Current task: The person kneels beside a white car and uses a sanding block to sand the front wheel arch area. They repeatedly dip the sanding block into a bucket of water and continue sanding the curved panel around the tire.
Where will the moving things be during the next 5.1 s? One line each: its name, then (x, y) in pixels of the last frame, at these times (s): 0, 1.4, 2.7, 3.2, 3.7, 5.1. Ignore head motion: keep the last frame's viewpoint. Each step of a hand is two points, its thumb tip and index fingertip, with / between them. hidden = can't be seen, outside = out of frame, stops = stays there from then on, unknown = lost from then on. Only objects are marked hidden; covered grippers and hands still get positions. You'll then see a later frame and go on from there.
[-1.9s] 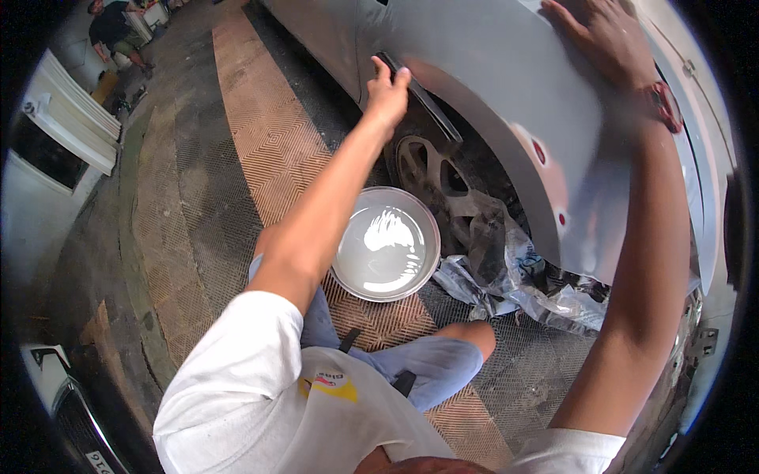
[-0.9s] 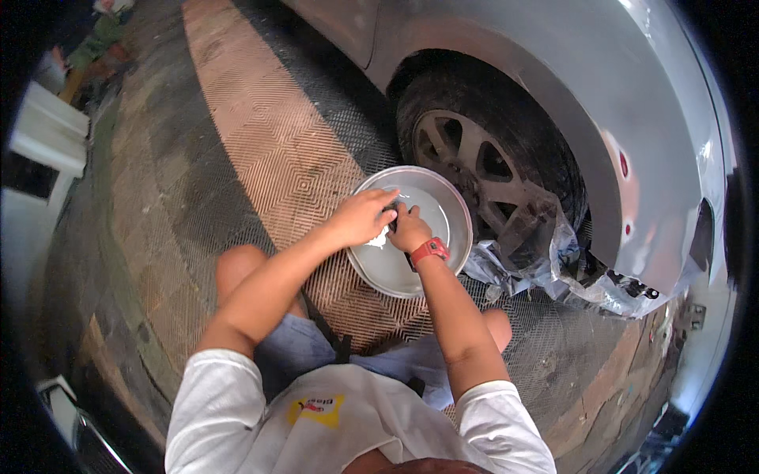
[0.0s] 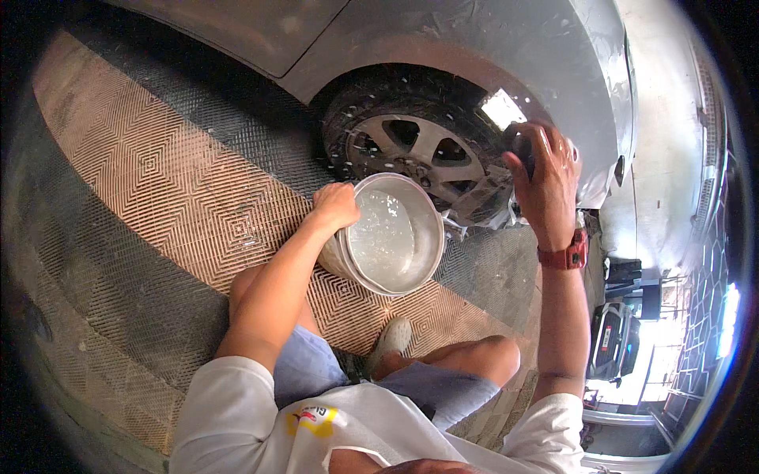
long black sanding block: (523, 148) (439, 48) (448, 42) (464, 48) (435, 228) (571, 129)
right hand: (514, 157)/(524, 128) (421, 70)/(388, 53) (428, 81)/(400, 65) (439, 83)/(410, 67) (409, 243)/(399, 230) (549, 129)/(532, 104)

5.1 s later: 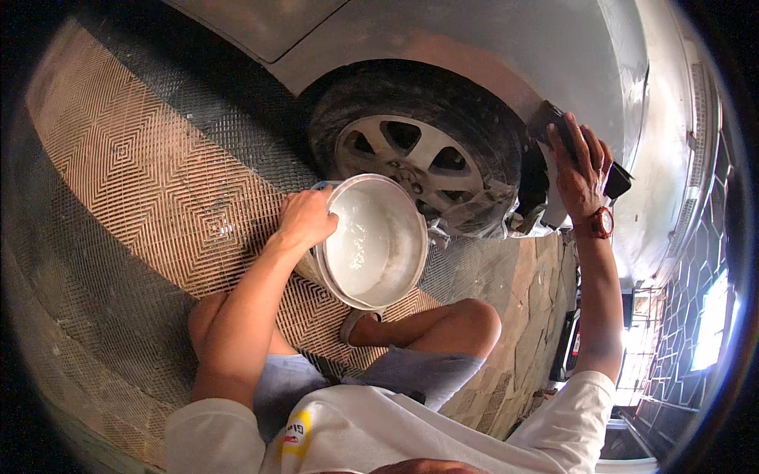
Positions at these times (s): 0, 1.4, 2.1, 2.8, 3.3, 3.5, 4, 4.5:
long black sanding block: (579, 150) (469, 55) (491, 63) (480, 56) (491, 70) (431, 48) (489, 66) (510, 77)
right hand: (555, 146)/(544, 120) (439, 81)/(402, 58) (454, 86)/(417, 59) (450, 76)/(410, 49) (453, 86)/(421, 59) (391, 72)/(363, 55) (472, 80)/(431, 48) (499, 89)/(461, 52)

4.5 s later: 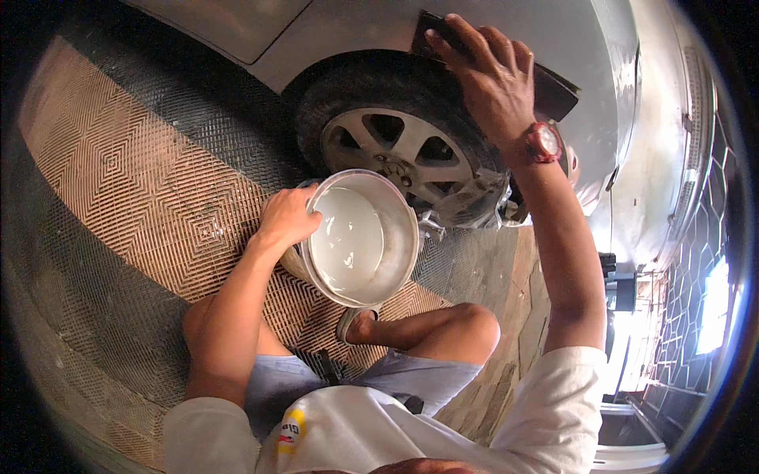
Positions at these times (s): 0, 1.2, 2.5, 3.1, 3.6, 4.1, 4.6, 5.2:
long black sanding block: (496, 64) (480, 55) (565, 143) (472, 67) (569, 167) (392, 226) (362, 253) (456, 230)
right hand: (485, 77)/(444, 41) (448, 66)/(409, 36) (542, 136)/(524, 108) (433, 84)/(402, 55) (546, 162)/(532, 135) (361, 238)/(349, 222) (329, 266)/(321, 260) (456, 229)/(490, 220)

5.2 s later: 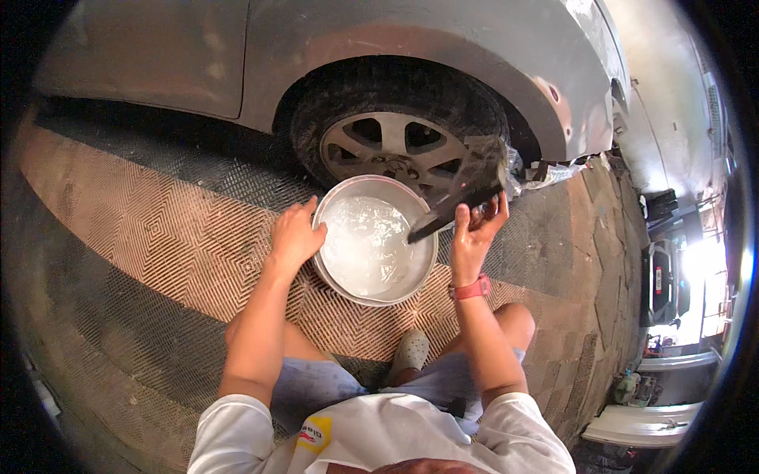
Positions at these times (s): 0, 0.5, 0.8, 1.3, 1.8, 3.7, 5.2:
long black sanding block: (458, 207) (394, 221) (392, 221) (379, 222) hidden (382, 235) (378, 33)
white plastic bucket: (374, 241) (353, 237) (353, 237) (353, 237) (353, 237) (366, 242) (381, 242)
left hand: (322, 224)/(315, 200) (325, 267)/(316, 261) (393, 142)/(398, 141) (456, 12)/(357, 24) (536, 158)/(524, 96) (323, 227)/(310, 193) (329, 223)/(331, 193)
right hand: (455, 206)/(493, 186) (384, 243)/(405, 205) (385, 244)/(401, 207) (376, 245)/(386, 206) (379, 248)/(377, 227) (379, 247)/(381, 214) (363, 54)/(318, 51)

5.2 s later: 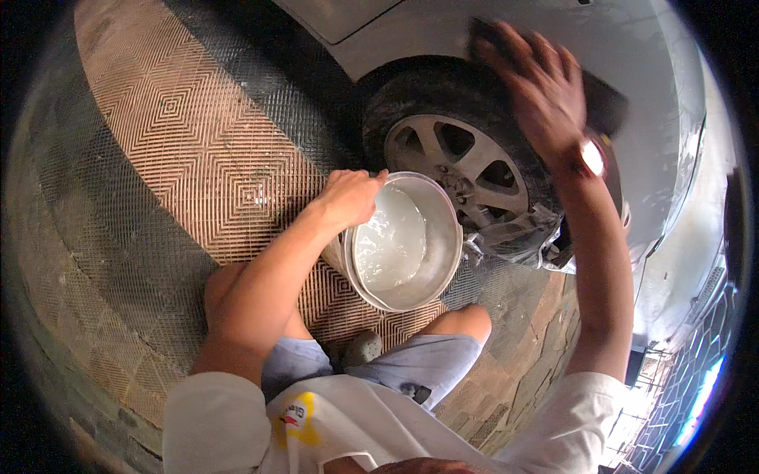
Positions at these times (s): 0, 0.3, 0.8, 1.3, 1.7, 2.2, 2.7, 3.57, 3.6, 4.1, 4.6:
long black sanding block: (549, 78) (586, 110) (553, 78) (525, 51) (514, 62) (508, 50) (619, 125) (594, 71) (577, 53) (558, 41) (551, 39)
right hand: (521, 82)/(487, 47) (558, 106)/(529, 68) (523, 79)/(488, 45) (502, 63)/(462, 35) (481, 75)/(452, 44) (473, 65)/(452, 42) (604, 126)/(577, 91) (571, 76)/(536, 46) (549, 60)/(514, 32) (528, 52)/(493, 25) (515, 53)/(485, 25)

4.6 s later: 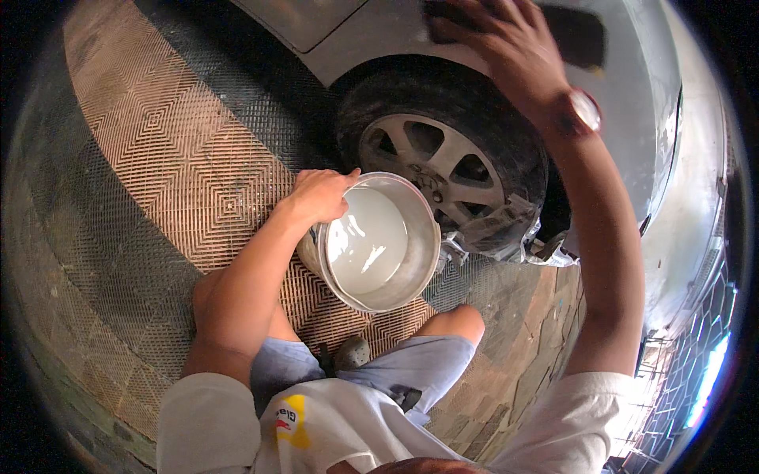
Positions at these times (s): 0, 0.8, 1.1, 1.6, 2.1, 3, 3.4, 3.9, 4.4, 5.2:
long black sanding block: (517, 28) (564, 68) (608, 115) (418, 126) (361, 176) (337, 142) (344, 146) (344, 169) (486, 166) (547, 132)
left hand: (341, 202)/(361, 170) (342, 203)/(360, 171) (341, 202)/(360, 171) (390, 175)/(394, 171) (371, 148)/(357, 156) (340, 111)/(327, 124) (344, 113)/(329, 126) (352, 142)/(331, 151) (494, 136)/(449, 144) (551, 97)/(495, 88)
right hand: (483, 46)/(451, 21) (544, 78)/(508, 52) (583, 110)/(554, 79) (422, 151)/(429, 112) (368, 208)/(367, 205) (586, 91)/(614, 54) (376, 241)/(383, 220) (353, 217)/(350, 234) (618, 116)/(612, 85) unknown

